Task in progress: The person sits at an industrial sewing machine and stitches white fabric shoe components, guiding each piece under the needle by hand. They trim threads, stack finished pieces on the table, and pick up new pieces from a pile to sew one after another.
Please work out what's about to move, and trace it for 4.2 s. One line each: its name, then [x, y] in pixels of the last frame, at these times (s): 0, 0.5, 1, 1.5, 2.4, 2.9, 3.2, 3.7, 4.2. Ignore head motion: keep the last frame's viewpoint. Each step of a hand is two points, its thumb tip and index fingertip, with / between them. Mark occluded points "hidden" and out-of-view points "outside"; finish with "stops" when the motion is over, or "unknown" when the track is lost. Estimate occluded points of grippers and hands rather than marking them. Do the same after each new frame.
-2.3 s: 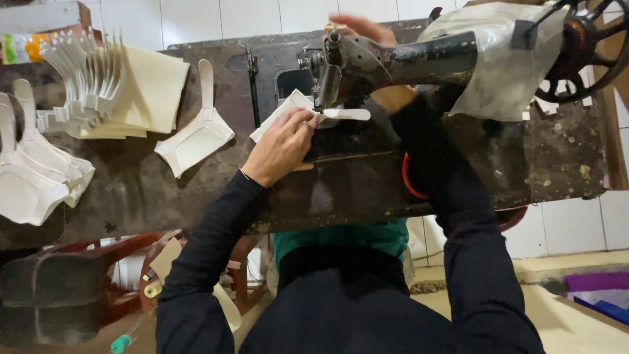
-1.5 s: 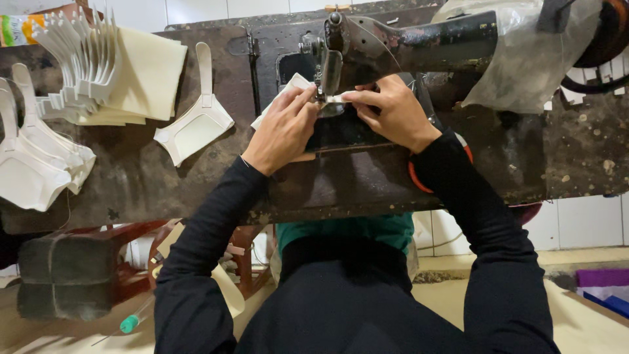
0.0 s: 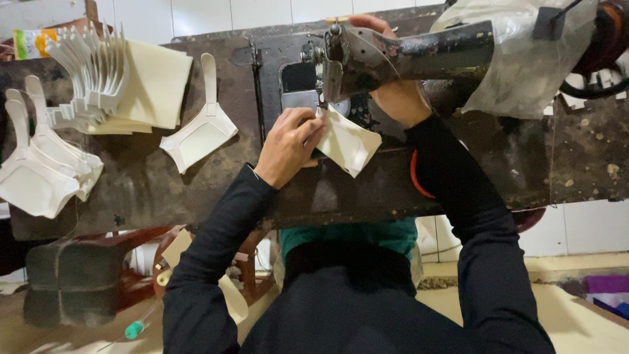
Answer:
white shoe piece with long tab: [346, 140] [344, 140] [346, 139] [346, 137] [351, 111] [351, 111] [351, 110] [309, 73] [307, 71]
left hand: [321, 136]/[321, 123] [318, 134]/[322, 114] [319, 125]/[318, 116] [318, 121]/[315, 115] [314, 111]/[314, 104] [311, 113]/[312, 107] [313, 111]/[314, 107] [320, 126]/[314, 100] [323, 130]/[316, 97]
right hand: [347, 66]/[350, 25] [357, 80]/[350, 60] [361, 82]/[350, 65] [355, 78]/[345, 61] [354, 81]/[353, 76] [353, 80]/[353, 77] [351, 78]/[350, 66] [358, 92]/[370, 103] [349, 128]/[338, 119]

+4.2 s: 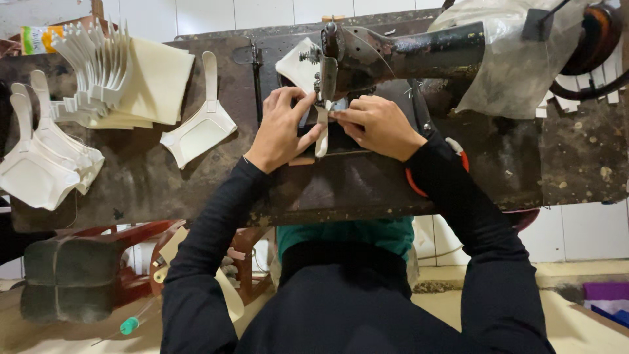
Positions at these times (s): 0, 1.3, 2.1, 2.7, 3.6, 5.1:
white shoe piece with long tab: [304, 69] [304, 37] [284, 40] [246, 98] [283, 173] [343, 178]
left hand: [319, 127]/[312, 94] [320, 116]/[317, 91] [318, 111]/[316, 96] [315, 123]/[309, 100] [316, 134]/[317, 112] [328, 151]/[324, 126]
right hand: [344, 125]/[334, 116] [350, 95]/[355, 90] [344, 86]/[339, 72] [345, 90]/[344, 76] [344, 88]/[342, 77] [349, 124]/[334, 114]

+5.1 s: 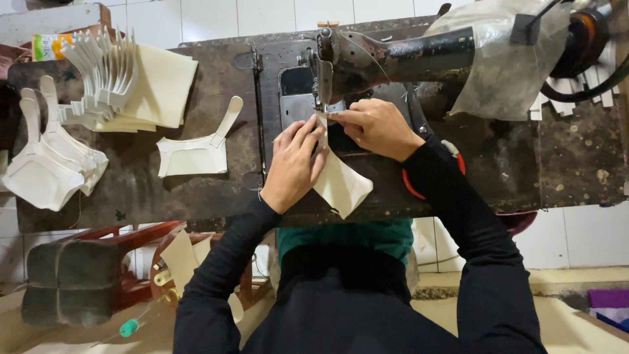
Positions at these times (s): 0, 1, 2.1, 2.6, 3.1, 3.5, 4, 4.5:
white shoe piece with long tab: [340, 180] [342, 169] [342, 157] [335, 150] [340, 155] [340, 154] [340, 154] [338, 147]
left hand: [325, 153]/[321, 128] [324, 144]/[319, 121] [323, 132]/[311, 108] [233, 125]/[216, 105] [322, 133]/[309, 108] [320, 132]/[305, 103] [321, 132]/[308, 104] [319, 123]/[306, 98]

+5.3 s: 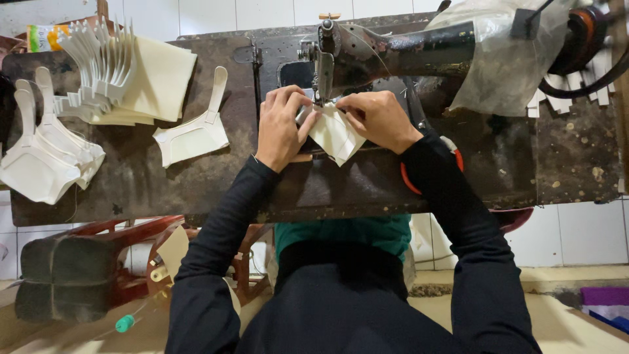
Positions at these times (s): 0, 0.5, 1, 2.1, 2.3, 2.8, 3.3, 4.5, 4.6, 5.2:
white shoe piece with long tab: [337, 134] [337, 131] [338, 131] [291, 132] [283, 124] [280, 115] [281, 114] [279, 100] [279, 101] [285, 77]
small white fabric strip: hidden hidden hidden hidden hidden [343, 113] [317, 115] [307, 118] [307, 118] [316, 114]
black sewing machine handwheel: [581, 42] [581, 42] [581, 42] [581, 42] [581, 42] [581, 42] [581, 42] [593, 27] [592, 27] [573, 40]
left hand: [316, 114]/[307, 103] [310, 111]/[296, 117] [309, 114]/[293, 118] [268, 121]/[252, 118] [312, 127]/[301, 115] [313, 135]/[307, 121] [310, 136]/[309, 127] [312, 134]/[321, 108] [311, 134]/[319, 110] [300, 120]/[305, 108]
right hand: [347, 110]/[339, 104] [365, 19]/[340, 8] [518, 91]/[517, 81] [596, 93]/outside [525, 309]/[489, 280] [353, 122]/[352, 112] [326, 111]/[336, 109] [623, 13]/outside [620, 23]/outside [332, 41]/[320, 15]

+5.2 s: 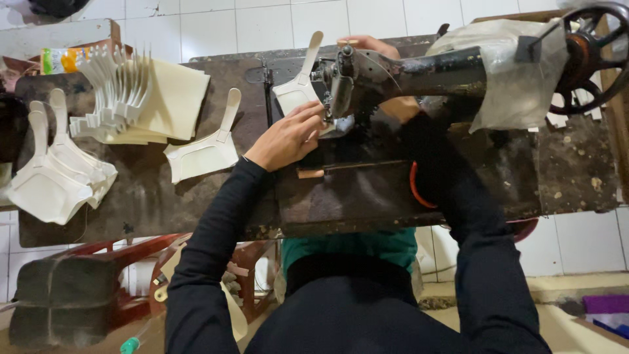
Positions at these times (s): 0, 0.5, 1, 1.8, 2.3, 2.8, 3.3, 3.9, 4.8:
white shoe piece with long tab: [299, 97] [304, 103] [302, 97] [297, 132] [329, 152] [335, 154] [367, 129] [335, 108] [300, 129]
left hand: [316, 139]/[322, 127] [226, 115]/[212, 107] [318, 136]/[323, 121] [333, 146]/[333, 129] [334, 142]/[329, 126] [324, 142]/[319, 122] [332, 151]/[324, 125] [329, 132]/[330, 106] [333, 153]/[328, 138]
right hand: [349, 64]/[338, 41] [352, 107]/[348, 98] [359, 96]/[355, 65] [358, 106]/[353, 89] [356, 101]/[354, 83] [356, 103]/[352, 91] [365, 148]/[372, 117] [358, 100]/[357, 90] [356, 100]/[356, 96]

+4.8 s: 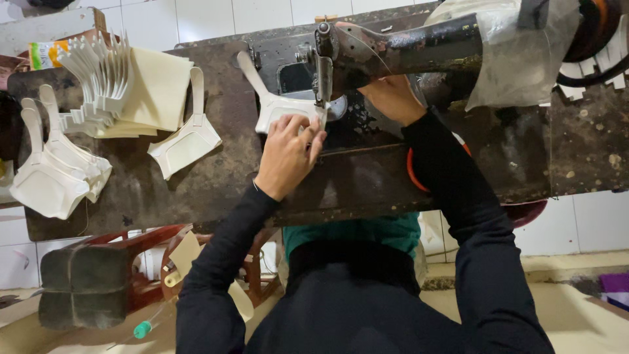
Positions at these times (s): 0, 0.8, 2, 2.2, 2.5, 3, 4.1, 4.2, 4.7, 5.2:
white shoe piece with long tab: [287, 114] [312, 127] [286, 87] stops
white shoe piece with long tab: [186, 145] [186, 145] [186, 145] [186, 145] [184, 143] [209, 139] [200, 139] stops
cream fabric lining sheet: [155, 89] [155, 89] [155, 89] [155, 89] [155, 89] [155, 89] [151, 86] [148, 95] [332, 116] [339, 164]
black sewing machine handwheel: [596, 30] [596, 30] [578, 36] [576, 37] hidden hidden hidden hidden hidden hidden
left hand: [322, 137]/[316, 122] [340, 129]/[319, 112] [319, 112]/[314, 65] [301, 124]/[288, 97] [205, 136]/[187, 116] [218, 134]/[194, 113] [125, 110]/[117, 116] [131, 119]/[126, 126] [323, 206]/[305, 194] [309, 188]/[304, 177]

